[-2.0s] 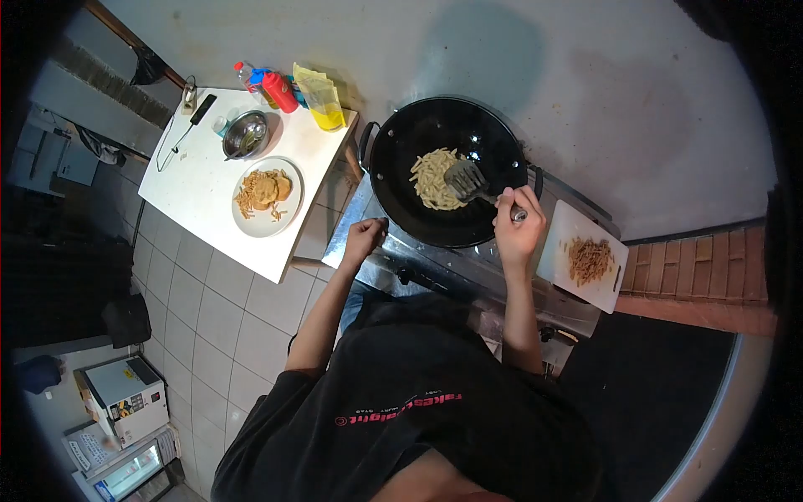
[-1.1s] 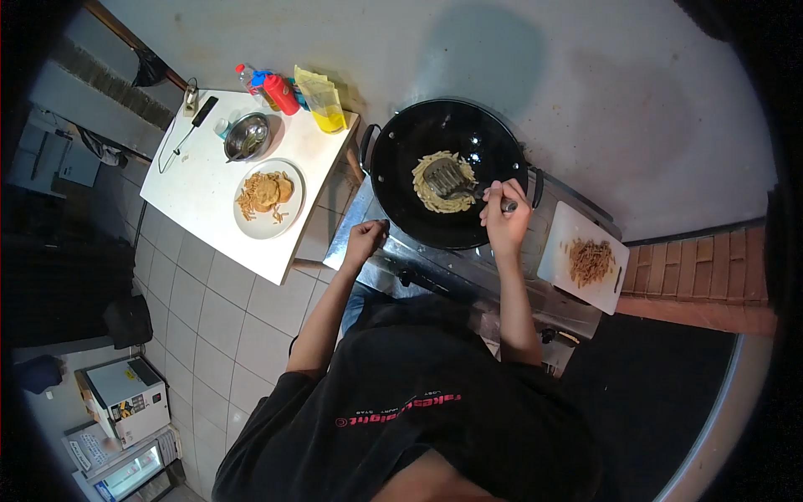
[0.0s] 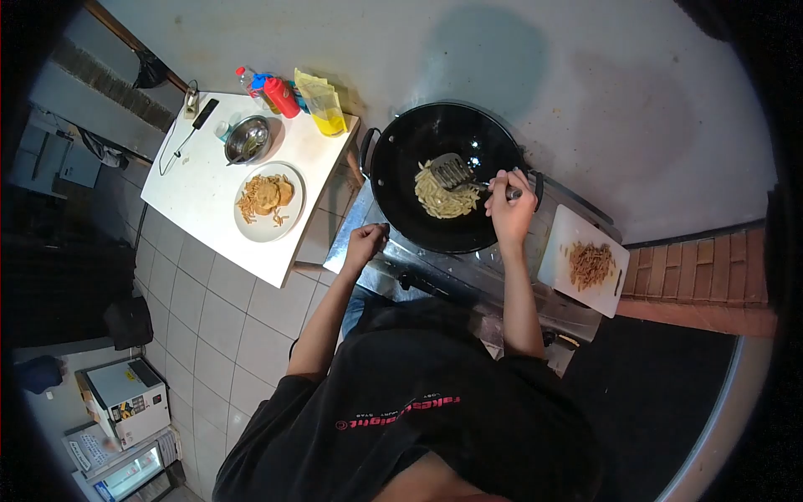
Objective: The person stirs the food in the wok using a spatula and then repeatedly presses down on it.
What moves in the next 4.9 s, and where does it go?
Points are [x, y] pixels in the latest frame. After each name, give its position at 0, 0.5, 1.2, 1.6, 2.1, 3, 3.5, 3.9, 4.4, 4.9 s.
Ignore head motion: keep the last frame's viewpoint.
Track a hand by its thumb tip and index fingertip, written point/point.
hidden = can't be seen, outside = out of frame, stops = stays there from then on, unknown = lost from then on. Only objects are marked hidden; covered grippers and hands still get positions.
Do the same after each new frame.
slotted metal spatula: [464, 179] [452, 175] [471, 183] [469, 190] [465, 201] [477, 200] [480, 209] [474, 205] stops
right hand: [500, 172]/[494, 187] [486, 168]/[486, 180] [505, 170]/[503, 185] [515, 178]/[506, 199] [517, 192]/[505, 209] [530, 191]/[518, 207] [533, 197]/[521, 215] [527, 195]/[516, 214] [528, 190]/[516, 208] [526, 186]/[515, 203]

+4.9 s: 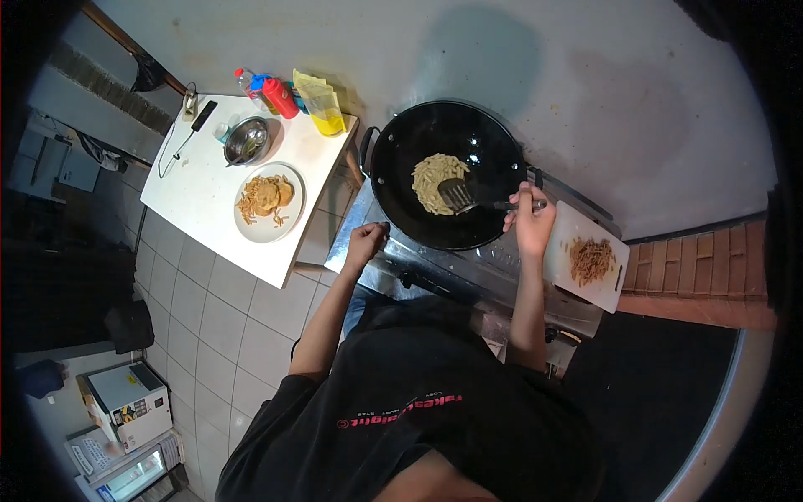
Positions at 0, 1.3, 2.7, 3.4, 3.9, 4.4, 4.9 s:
slotted metal spatula: [469, 201] [480, 205] [482, 179] [476, 154] [450, 144] [450, 135] [430, 137]
right hand: [526, 182]/[515, 199] [480, 143]/[500, 164] [490, 138]/[503, 152] [479, 147]/[490, 149] [465, 143]/[460, 143] [465, 132]/[458, 133] [452, 140]/[444, 142]

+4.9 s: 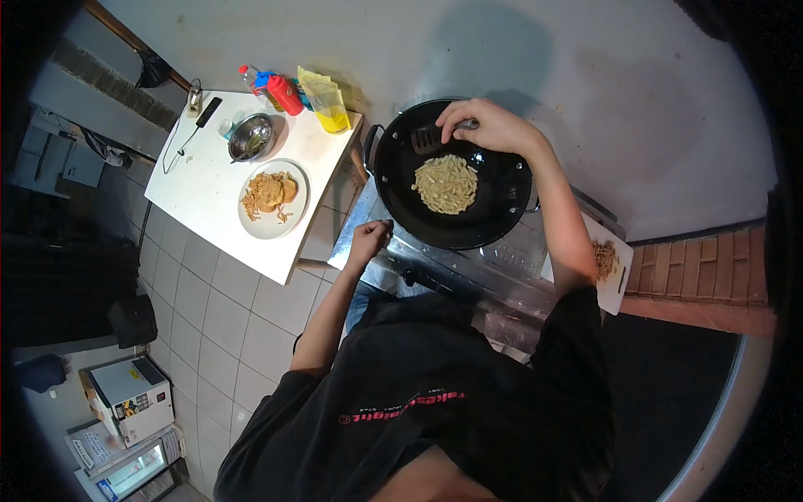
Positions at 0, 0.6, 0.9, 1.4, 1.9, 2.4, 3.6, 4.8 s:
slotted metal spatula: [434, 136] [429, 157] [428, 162] [449, 141] [475, 132] [464, 128] [485, 175] [464, 189]
right hand: [456, 138]/[447, 140] [458, 154]/[446, 159] [461, 162]/[449, 165] [474, 139]/[465, 138] [487, 117]/[485, 115] [487, 122]/[482, 122] [453, 135]/[466, 123] [469, 136]/[483, 139]

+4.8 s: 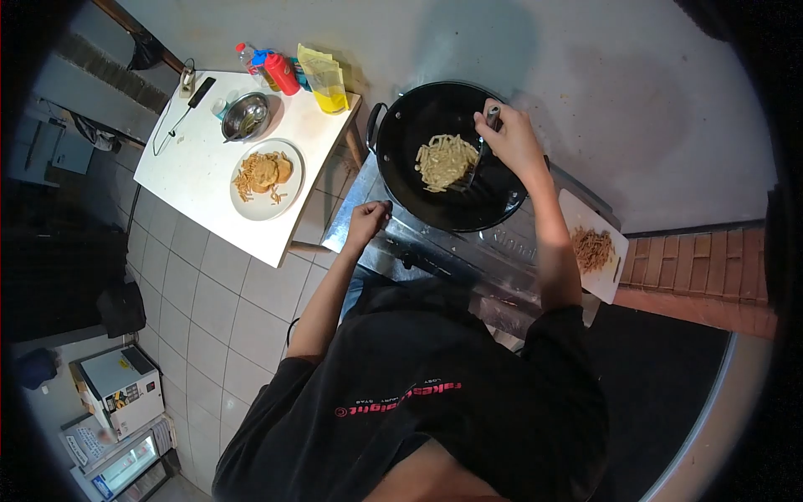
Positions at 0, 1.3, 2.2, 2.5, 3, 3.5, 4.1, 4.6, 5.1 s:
slotted metal spatula: [470, 171] [486, 162] [485, 169] [498, 173] [502, 149] [472, 136] [454, 111] [489, 123] [473, 157]
right hand: [478, 118]/[491, 122] [496, 120]/[509, 125] [490, 131]/[500, 134] [499, 130]/[509, 132] [512, 122]/[518, 123] [496, 118]/[493, 119] [482, 98]/[474, 93] [505, 95]/[506, 96] [508, 120]/[503, 126]

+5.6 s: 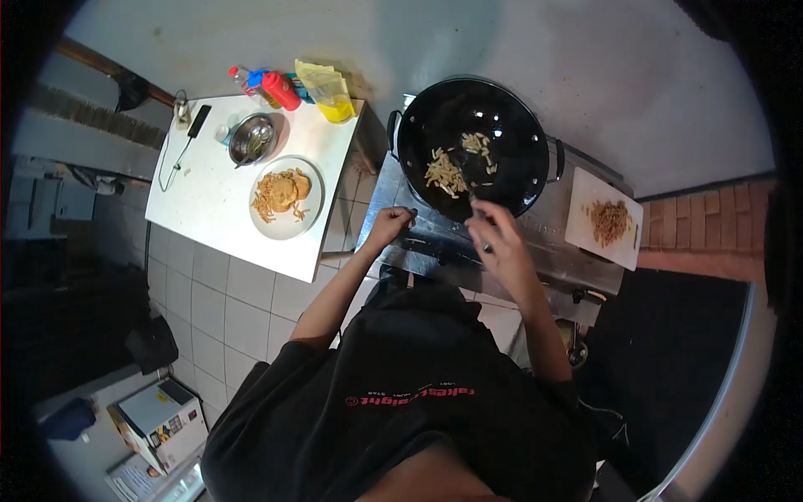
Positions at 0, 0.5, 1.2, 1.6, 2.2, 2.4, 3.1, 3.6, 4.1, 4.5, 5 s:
slotted metal spatula: [468, 186] [451, 213] [473, 205] [487, 179] [515, 169] [495, 172] [506, 152] [485, 171] [492, 153] [475, 169] [461, 174]
left hand: [414, 209]/[410, 225] [415, 213]/[409, 228] [413, 207]/[410, 224] [414, 209]/[410, 227] [413, 211]/[409, 227] [414, 211]/[408, 227] [408, 210]/[404, 220] [395, 181]/[390, 176] stops
right hand: [473, 236]/[472, 224] [462, 291]/[446, 270] [485, 275]/[473, 256] [494, 207]/[496, 200] [534, 166]/[539, 172] [519, 166]/[526, 172] [525, 156]/[527, 157] [497, 182]/[498, 181] [489, 219]/[479, 205] [472, 226]/[464, 218] [495, 197]/[486, 197]

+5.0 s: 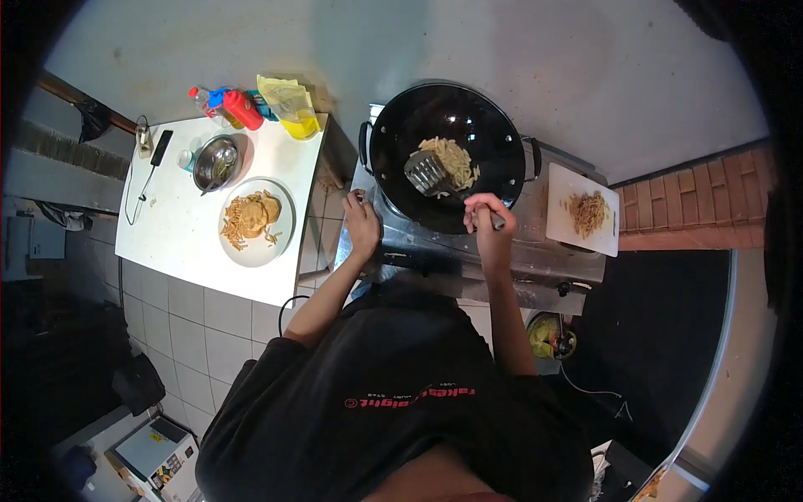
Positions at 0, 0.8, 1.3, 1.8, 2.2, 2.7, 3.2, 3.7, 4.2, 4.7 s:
slotted metal spatula: [440, 183] [460, 174] [459, 173] [467, 169] [447, 158] [491, 131] [481, 144] [482, 161] [482, 173] [510, 177]
right hand: [477, 204]/[469, 204] [492, 184]/[482, 186] [482, 185]/[475, 188] [496, 185]/[490, 189] [481, 162]/[474, 167] [512, 155]/[507, 157] [503, 177]/[501, 177] [500, 189]/[498, 191] [498, 189]/[493, 189] [513, 113]/[510, 123]

